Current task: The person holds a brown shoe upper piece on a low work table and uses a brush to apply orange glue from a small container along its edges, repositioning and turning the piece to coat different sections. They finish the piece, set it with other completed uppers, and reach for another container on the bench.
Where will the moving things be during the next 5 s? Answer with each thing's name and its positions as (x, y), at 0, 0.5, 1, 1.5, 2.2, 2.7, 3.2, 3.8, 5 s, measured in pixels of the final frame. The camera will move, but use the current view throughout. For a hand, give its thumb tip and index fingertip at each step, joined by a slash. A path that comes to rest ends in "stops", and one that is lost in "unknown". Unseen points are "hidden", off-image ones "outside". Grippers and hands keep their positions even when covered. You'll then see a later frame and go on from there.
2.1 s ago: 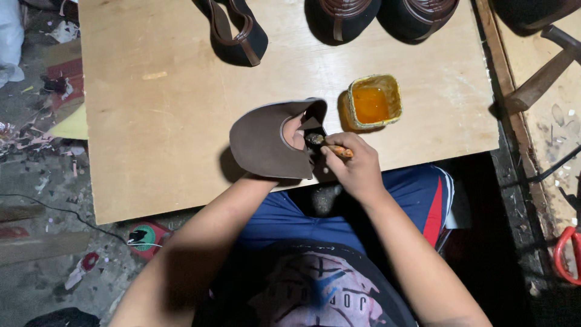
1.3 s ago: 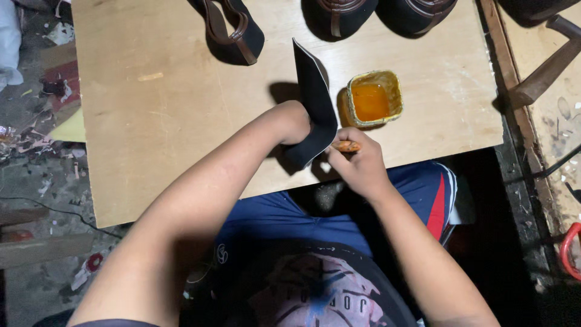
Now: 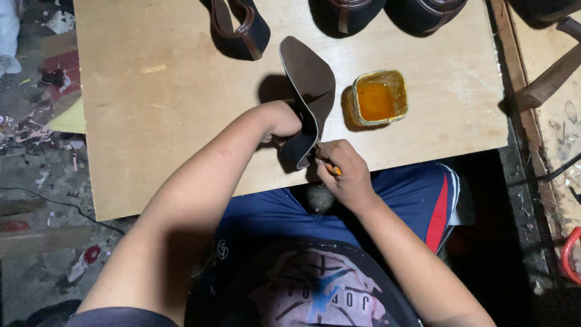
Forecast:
orange-handled glue brush: (327, 163) (338, 168) (337, 163) (348, 169) (334, 156) (400, 112) (430, 115) (335, 145) (331, 139)
black shoe upper with brown lining: (307, 100) (312, 110) (312, 115) (305, 111) (276, 121) (277, 103) (274, 103) (266, 105) (259, 115)
left hand: (299, 131)/(303, 134) (301, 138)/(312, 122) (310, 143)/(319, 121) (307, 136)/(321, 112) (296, 129)/(312, 105) (298, 120)/(312, 100) (297, 121)/(310, 106) (292, 119)/(302, 105) (288, 127)/(298, 107)
right hand: (321, 164)/(322, 153) (332, 168)/(337, 164) (330, 165)/(336, 161) (343, 168)/(348, 166) (329, 153)/(329, 152) (395, 114)/(396, 114) (427, 114)/(433, 109) (334, 151)/(332, 141) (334, 151)/(334, 139)

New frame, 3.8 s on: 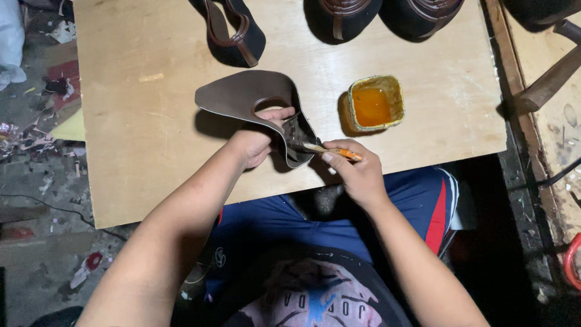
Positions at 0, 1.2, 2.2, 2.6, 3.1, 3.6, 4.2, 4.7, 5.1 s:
orange-handled glue brush: (327, 150) (323, 144) (388, 108) (398, 134) (332, 138) (328, 159) (337, 163) (332, 154) (337, 161)
black shoe upper with brown lining: (260, 111) (254, 120) (257, 126) (261, 122) (261, 126) (253, 128) (253, 132) (263, 125) (272, 130)
left hand: (285, 125)/(296, 110) (282, 132)/(292, 113) (285, 132)/(296, 119) (288, 136)/(300, 119) (290, 137)/(302, 121) (282, 136)/(294, 118) (287, 133)/(298, 119) (292, 139)/(304, 122) (294, 139)/(297, 118)
right hand: (325, 156)/(324, 146) (326, 156)/(325, 144) (384, 110)/(389, 105) (400, 132)/(404, 125) (335, 146)/(335, 137) (330, 169)/(329, 161) (338, 167)/(340, 159) (334, 161)/(336, 151) (334, 162)/(338, 155)

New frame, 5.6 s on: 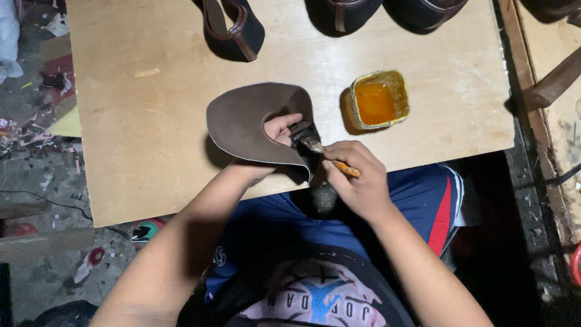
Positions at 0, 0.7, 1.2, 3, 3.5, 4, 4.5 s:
orange-handled glue brush: (330, 157) (354, 171) (331, 178) hidden (454, 127) (436, 164) (367, 160)
black shoe upper with brown lining: (263, 127) (274, 138) (262, 149) outside stops
black shoe upper with brown lining: (233, 27) (233, 27) (233, 27) (233, 27) (233, 27) (239, 4) (287, 75)
left hand: (293, 134)/(303, 116) (292, 139)/(308, 122) (287, 141)/(301, 120) (241, 94)/(244, 90) (234, 50)/(212, 30) (247, 77)/(242, 53) (295, 144)/(295, 125)
right hand: (330, 165)/(332, 155) (352, 177)/(353, 172) (336, 181)/(336, 177) outside (537, 86)/(492, 91) (507, 151)/(458, 141) (342, 160)/(348, 127)

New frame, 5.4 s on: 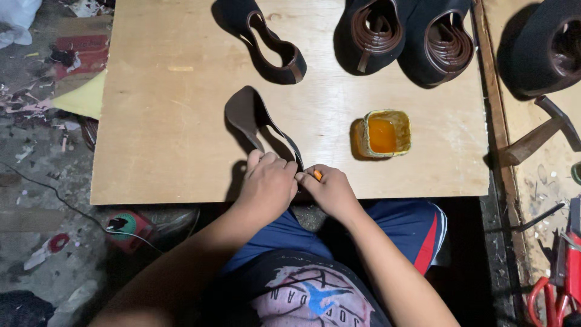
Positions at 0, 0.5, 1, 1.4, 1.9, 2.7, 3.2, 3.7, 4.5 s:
orange-handled glue brush: (317, 174) (321, 174) (346, 168) (344, 166) (344, 164) (378, 161) (359, 161) (397, 158) (424, 154)
black shoe upper with brown lining: (262, 134) (255, 143) (272, 133) (276, 135) (276, 146) (276, 134) (282, 153) (285, 135) (274, 125)
left hand: (294, 181)/(289, 177) (288, 168)/(288, 138) (321, 161)/(310, 154) (321, 158)/(316, 163) (307, 155)/(304, 148) (289, 154)/(295, 150) (343, 167)/(314, 159) (322, 149)/(329, 133) (312, 133)/(325, 118)
right hand: (298, 177)/(306, 182) (304, 181)/(308, 178) (325, 167)/(326, 169) (322, 169)/(331, 169) (330, 166)/(343, 155) (353, 159)/(352, 160) (346, 159)/(352, 152) (386, 148)/(383, 150) (415, 156)/(424, 148)

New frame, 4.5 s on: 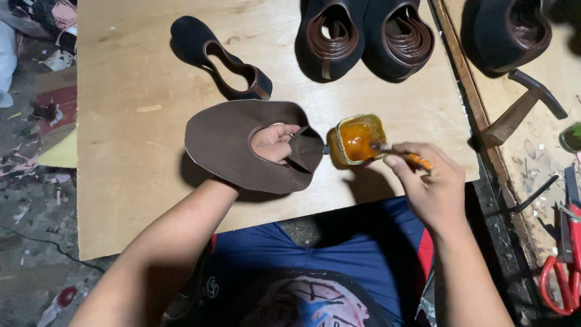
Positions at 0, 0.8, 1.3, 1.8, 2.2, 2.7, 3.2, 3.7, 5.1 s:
orange-handled glue brush: (401, 155) (350, 170) (352, 168) (336, 176) (360, 159) (398, 149) (341, 168) (342, 192) (347, 188)
black shoe upper with brown lining: (254, 145) (268, 168) (268, 162) (269, 166) (271, 174) (264, 165) (266, 173) (266, 176) (273, 186)
left hand: (290, 149)/(301, 131) (304, 164)/(315, 141) (309, 166)/(320, 156) (306, 168)/(320, 157) (305, 175)/(319, 161) (298, 171)/(316, 154) (300, 176)/(318, 156) (301, 173)/(307, 152) (303, 180)/(309, 151)
right hand: (393, 159)/(401, 149) (354, 177)/(355, 169) (350, 174)/(351, 164) (337, 175)/(338, 171) (367, 156)/(367, 152) (387, 150)/(394, 144) (340, 175)/(343, 168) (342, 194)/(342, 188) (343, 184)/(345, 183)

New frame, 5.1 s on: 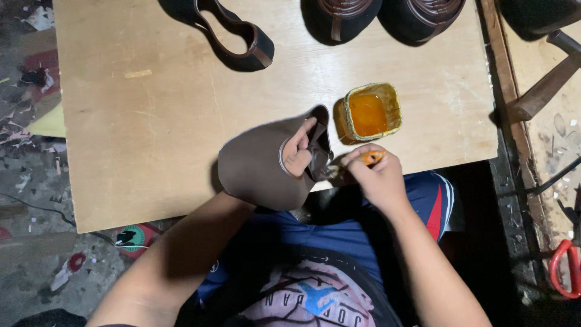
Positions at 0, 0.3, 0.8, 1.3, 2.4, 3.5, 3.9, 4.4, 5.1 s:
orange-handled glue brush: (352, 163) (356, 159) (356, 163) (379, 154) (321, 157) (318, 176) (326, 163) (314, 162) (326, 158)
black shoe upper with brown lining: (273, 160) (277, 135) (273, 133) (284, 128) (292, 101) (283, 131) (292, 117) (258, 115) (254, 120)
left hand: (306, 154)/(312, 122) (302, 143)/(302, 127) (297, 141)/(301, 125) (297, 128)/(304, 112) (305, 128)/(312, 121) (303, 132)/(310, 128) (302, 129)/(315, 116) (283, 133)/(301, 119) (289, 131)/(302, 116)
right hand: (349, 159)/(351, 158) (356, 158)/(362, 154) (354, 166)/(358, 157) (368, 157)/(369, 150) (319, 169)/(319, 155) (317, 183)/(314, 179) (323, 165)/(325, 158) (315, 170)/(307, 157) (322, 167)/(325, 157)

